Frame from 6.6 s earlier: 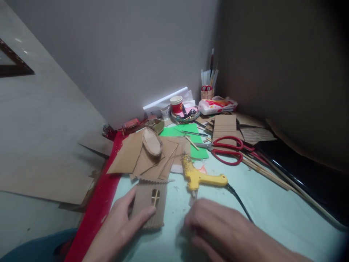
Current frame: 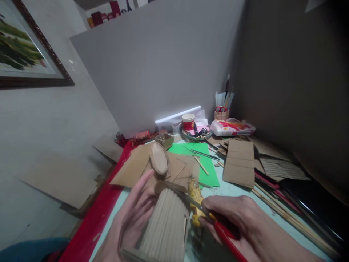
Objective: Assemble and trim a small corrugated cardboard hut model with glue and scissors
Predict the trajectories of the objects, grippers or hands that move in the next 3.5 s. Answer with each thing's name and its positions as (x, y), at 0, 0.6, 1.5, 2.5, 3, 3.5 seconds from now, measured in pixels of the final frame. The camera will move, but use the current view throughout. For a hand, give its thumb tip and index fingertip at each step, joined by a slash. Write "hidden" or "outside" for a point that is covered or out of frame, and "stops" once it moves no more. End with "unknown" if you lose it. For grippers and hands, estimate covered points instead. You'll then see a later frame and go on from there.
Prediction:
corrugated cardboard hut model: (164, 227) (166, 238) (148, 223) (156, 228) (150, 229) hidden
red-handled scissors: (213, 218) (212, 222) (210, 222) (213, 222) (211, 225) (208, 219)
left hand: (140, 190)/(151, 173) (141, 233)/(148, 182) (145, 187)/(141, 167) (143, 191)/(145, 168) (137, 227)/(141, 168) unknown
right hand: (206, 223)/(212, 242) (198, 229)/(214, 240) (193, 232)/(215, 240) (199, 227)/(219, 243) (199, 222)/(219, 244) (189, 231)/(209, 233)

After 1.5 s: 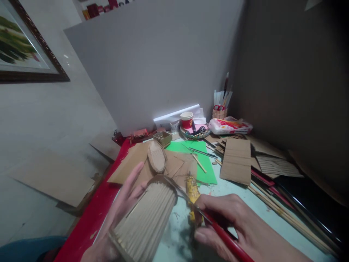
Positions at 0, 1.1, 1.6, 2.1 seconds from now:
corrugated cardboard hut model: (145, 221) (153, 225) (147, 226) hidden
left hand: (143, 184)/(139, 164) (140, 188)/(142, 166) (135, 225)/(138, 165) unknown
right hand: (190, 228)/(212, 236) (196, 223)/(215, 238) (196, 219)/(216, 239) (187, 227)/(206, 229)

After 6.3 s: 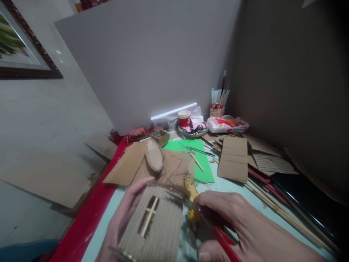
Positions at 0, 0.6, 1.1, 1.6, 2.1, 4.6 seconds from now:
corrugated cardboard hut model: (153, 224) (164, 230) (162, 230) (160, 229) (165, 231) (160, 236)
red-handled scissors: (210, 220) (211, 220) (213, 224) (208, 221) (207, 222) (231, 213)
left hand: (148, 199)/(149, 180) (159, 213)/(161, 188) (156, 206)/(156, 189) (156, 213)/(161, 187) (160, 217)/(162, 188) (155, 235)/(157, 187)
right hand: (193, 249)/(208, 235) (197, 233)/(205, 237) (201, 226)/(210, 242) (189, 237)/(204, 230) (192, 237)/(201, 226) (209, 216)/(218, 229)

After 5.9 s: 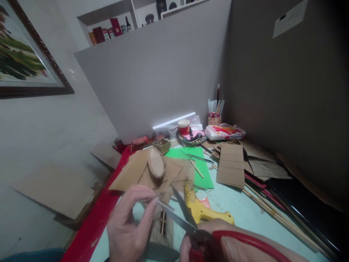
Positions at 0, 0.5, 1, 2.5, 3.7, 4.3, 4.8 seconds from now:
corrugated cardboard hut model: (162, 231) (162, 231) (162, 231) (168, 238) (162, 242) (158, 238) (161, 237)
red-handled scissors: hidden (210, 210) (210, 205) (197, 234) (198, 234) (204, 220) (197, 234)
left hand: (153, 197)/(155, 202) (127, 203)/(127, 209) unknown

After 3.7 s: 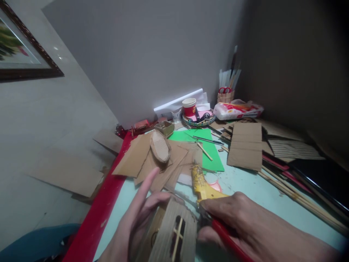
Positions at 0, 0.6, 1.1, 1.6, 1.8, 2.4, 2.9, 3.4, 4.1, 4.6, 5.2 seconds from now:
corrugated cardboard hut model: (172, 233) (167, 228) (172, 233) (173, 234) (173, 234) (172, 238) (172, 237) (170, 233) (166, 222) (167, 212) (172, 211)
red-handled scissors: (213, 222) (218, 207) (210, 221) (209, 221) (210, 221) (212, 226) (214, 224) (222, 207) (242, 184) (222, 205) (215, 194)
left hand: (153, 193)/(158, 170) (146, 198)/(152, 171) (141, 203)/(152, 176) unknown
right hand: (200, 224)/(215, 240) (203, 242)/(196, 188) (205, 242)/(199, 219) (203, 241)/(203, 221) (205, 239)/(204, 224) (215, 232)/(210, 237) (216, 232)/(215, 243) (204, 198)/(213, 215) (213, 178)/(212, 185) (207, 204)/(208, 206) (214, 200)/(201, 173)

